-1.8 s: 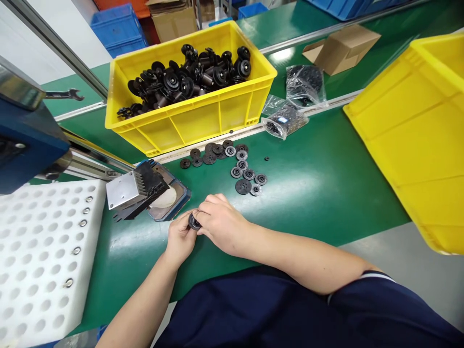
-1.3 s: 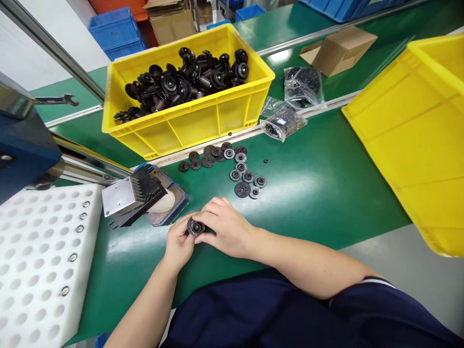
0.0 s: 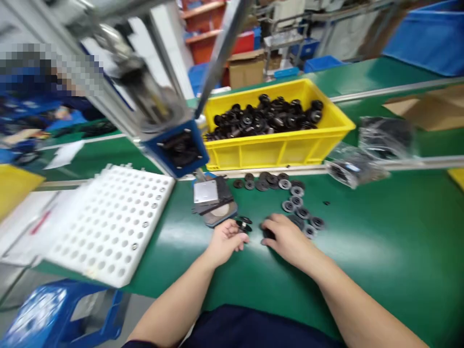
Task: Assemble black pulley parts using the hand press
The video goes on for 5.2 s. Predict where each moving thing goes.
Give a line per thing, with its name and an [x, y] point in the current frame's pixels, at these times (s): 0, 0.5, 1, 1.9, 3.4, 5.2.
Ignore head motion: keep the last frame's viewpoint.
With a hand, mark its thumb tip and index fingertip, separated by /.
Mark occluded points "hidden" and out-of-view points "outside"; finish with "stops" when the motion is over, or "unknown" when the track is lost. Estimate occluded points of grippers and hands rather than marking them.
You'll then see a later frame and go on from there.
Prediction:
black pulley assembly: [243, 225] [202, 238] [196, 189] [199, 190] stops
press lever with red knob: [223, 46] [223, 46] [223, 46] hidden [265, 171] [239, 176]
small black pulley wheel: [268, 233] [272, 219] stops
left hand: [249, 235]/[240, 232] [204, 238]/[201, 224] [198, 188]/[194, 177] [203, 187]/[203, 179] [205, 187]/[203, 178] [205, 187]/[197, 179]
right hand: [263, 240]/[262, 230] [266, 215]/[265, 213] unknown

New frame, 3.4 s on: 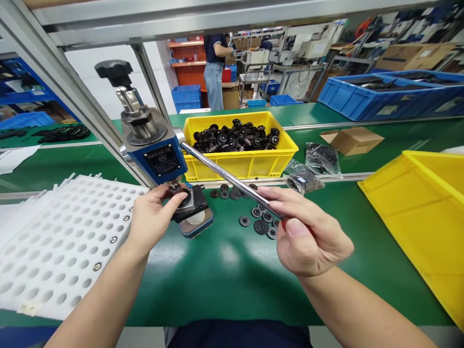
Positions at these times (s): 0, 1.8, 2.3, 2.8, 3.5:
black pulley assembly: [179, 195] [181, 197] [168, 227] [185, 242] hidden
press lever with red knob: [236, 182] [217, 185] [206, 87] stops
left hand: [186, 194]/[184, 187] [186, 195]/[178, 188] [164, 220]/[172, 218] [189, 239]/[197, 238] [219, 260]/[228, 265]
right hand: [285, 223]/[271, 207] [250, 217]/[245, 209] unknown

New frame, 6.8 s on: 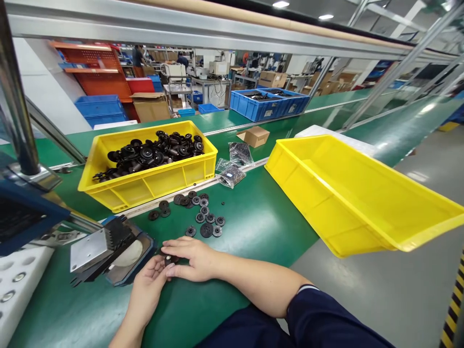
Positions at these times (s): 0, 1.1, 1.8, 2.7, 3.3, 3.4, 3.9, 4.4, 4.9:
dark roller with shaft: [164, 261] [160, 264] [155, 266] [153, 269] [160, 275] [160, 275] [160, 277] [161, 277] [164, 263]
large black perforated disc: [169, 257] [163, 259] [158, 259] [155, 263] [163, 270] [162, 270] [163, 272] [163, 271] [168, 260]
small black pulley wheel: hidden [204, 201] [181, 246] [178, 253] [163, 266] [163, 266] [164, 270] [164, 269] [172, 257]
left hand: [175, 266]/[170, 258] [174, 262]/[171, 256] [167, 264]/[167, 259] [164, 267]/[163, 260] [167, 274]/[168, 261] [168, 273]/[169, 261] [167, 274]/[169, 262] [165, 275]/[168, 261] [173, 270]/[168, 262]
right hand: [166, 278]/[160, 251] [194, 216]/[197, 209] [180, 243]/[176, 242] [173, 262]/[176, 246] [161, 280]/[160, 262] [162, 280]/[162, 262] [159, 282]/[164, 263] [158, 283]/[162, 263] [165, 269]/[169, 257]

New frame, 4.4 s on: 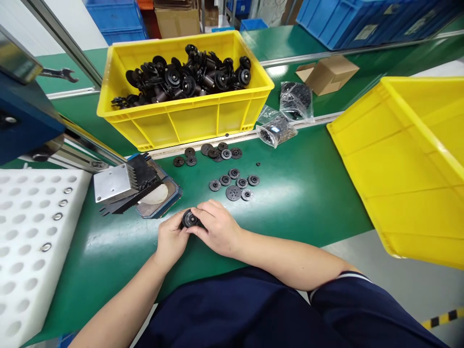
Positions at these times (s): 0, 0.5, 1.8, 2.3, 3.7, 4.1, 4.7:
dark roller with shaft: [186, 223] [190, 214] [187, 220] [142, 233] [65, 182] [72, 179] [74, 179]
large black perforated disc: [189, 220] [194, 212] [191, 217] [157, 230] [86, 183] [92, 179] [94, 180]
small black pulley wheel: [190, 218] [198, 210] [192, 215] [165, 228] hidden hidden hidden
left hand: [190, 223]/[194, 211] [199, 222]/[194, 212] [195, 221]/[193, 216] [152, 238]/[147, 227] [88, 175]/[88, 157] [91, 171]/[96, 157] [93, 172]/[96, 158]
right hand: [185, 231]/[189, 214] [191, 220]/[195, 209] [187, 229]/[186, 210] [192, 218]/[185, 212] unknown

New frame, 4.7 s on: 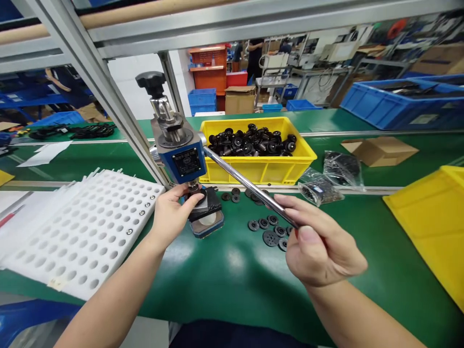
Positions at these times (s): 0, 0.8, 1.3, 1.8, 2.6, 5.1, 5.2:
press lever with red knob: [254, 189] [230, 186] [243, 186] [248, 187] [193, 109] stops
dark roller with shaft: [190, 193] [193, 191] [193, 190] [189, 192] [223, 260] hidden hidden
large black perforated disc: [197, 196] [200, 197] [199, 194] [196, 196] [224, 256] hidden hidden
large black perforated disc: [270, 238] [270, 238] [270, 238] [270, 238] [270, 238] [255, 246] [253, 239]
left hand: [201, 192]/[201, 185] [202, 194]/[199, 186] [202, 192]/[200, 186] [200, 192]/[197, 186] [226, 251]/[226, 261] unknown
right hand: [304, 227]/[290, 204] [272, 218]/[268, 217] [260, 215]/[260, 213] [269, 219]/[267, 204] [220, 275]/[222, 242] [255, 252]/[256, 245] [250, 252]/[251, 243]

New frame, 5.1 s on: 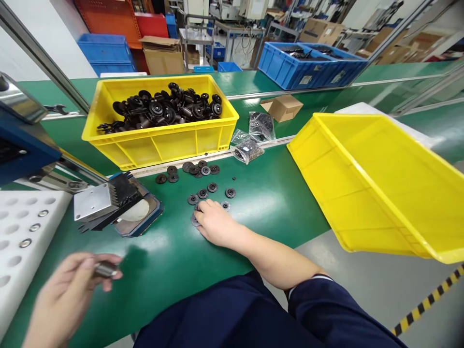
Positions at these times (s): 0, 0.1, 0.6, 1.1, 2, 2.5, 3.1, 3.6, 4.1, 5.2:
dark roller with shaft: hidden [140, 261] [171, 241] [173, 239] [170, 234] [167, 233] [167, 235] [166, 237] [165, 234] [170, 242]
large black perforated disc: [196, 218] [194, 213] [188, 210] [178, 210] [169, 226] [169, 228] [169, 231] [168, 233] [167, 229] [173, 237]
small black pulley wheel: [206, 170] [206, 170] [206, 170] [206, 170] [206, 170] [206, 170] [207, 173] [198, 201] [191, 218] [175, 236]
right hand: [199, 224]/[199, 217] [194, 225]/[194, 217] [191, 218]/[186, 214] [179, 218]/[176, 213] [177, 233]/[164, 227] [212, 174]/[211, 163] [207, 179]/[207, 168] [191, 208]/[194, 193] [187, 230]/[188, 213] [173, 247]/[172, 235]

